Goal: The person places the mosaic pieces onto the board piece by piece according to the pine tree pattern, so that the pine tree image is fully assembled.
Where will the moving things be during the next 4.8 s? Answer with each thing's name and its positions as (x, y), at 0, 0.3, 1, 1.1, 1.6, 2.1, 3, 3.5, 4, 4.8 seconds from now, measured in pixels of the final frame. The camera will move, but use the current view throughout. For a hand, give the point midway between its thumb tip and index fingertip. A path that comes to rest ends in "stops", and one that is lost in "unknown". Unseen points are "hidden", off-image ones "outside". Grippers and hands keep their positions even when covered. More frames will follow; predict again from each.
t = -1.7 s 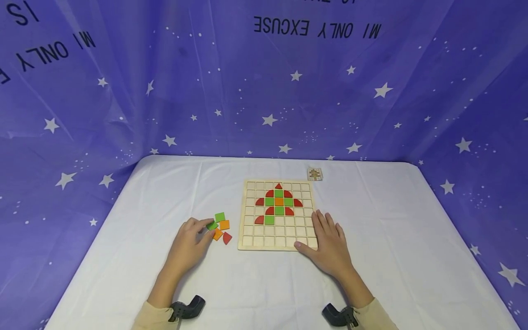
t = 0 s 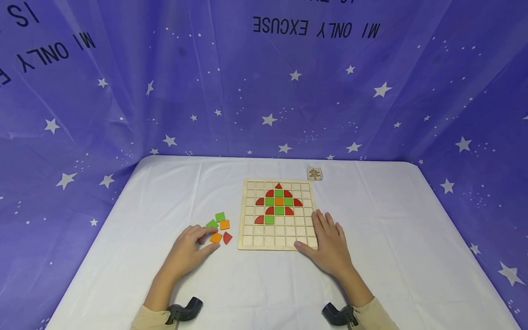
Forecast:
orange square tile: (216, 237) (216, 239) (216, 239) (217, 238) (251, 228) (275, 224) (280, 220) stops
left hand: (216, 241) (216, 242) (215, 243) (216, 242) (250, 232) (276, 226) (278, 222) (278, 220) (256, 217) (210, 227)

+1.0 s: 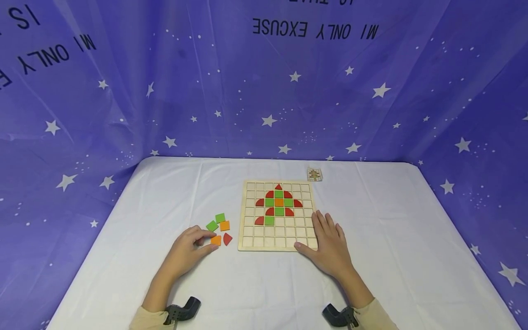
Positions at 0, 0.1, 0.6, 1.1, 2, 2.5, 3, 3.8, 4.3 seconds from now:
orange square tile: (216, 240) (217, 239) (251, 229) (275, 225) (280, 221) stops
left hand: (215, 244) (216, 243) (250, 233) (276, 227) (278, 222) (278, 221) (256, 218) (210, 228) (219, 224)

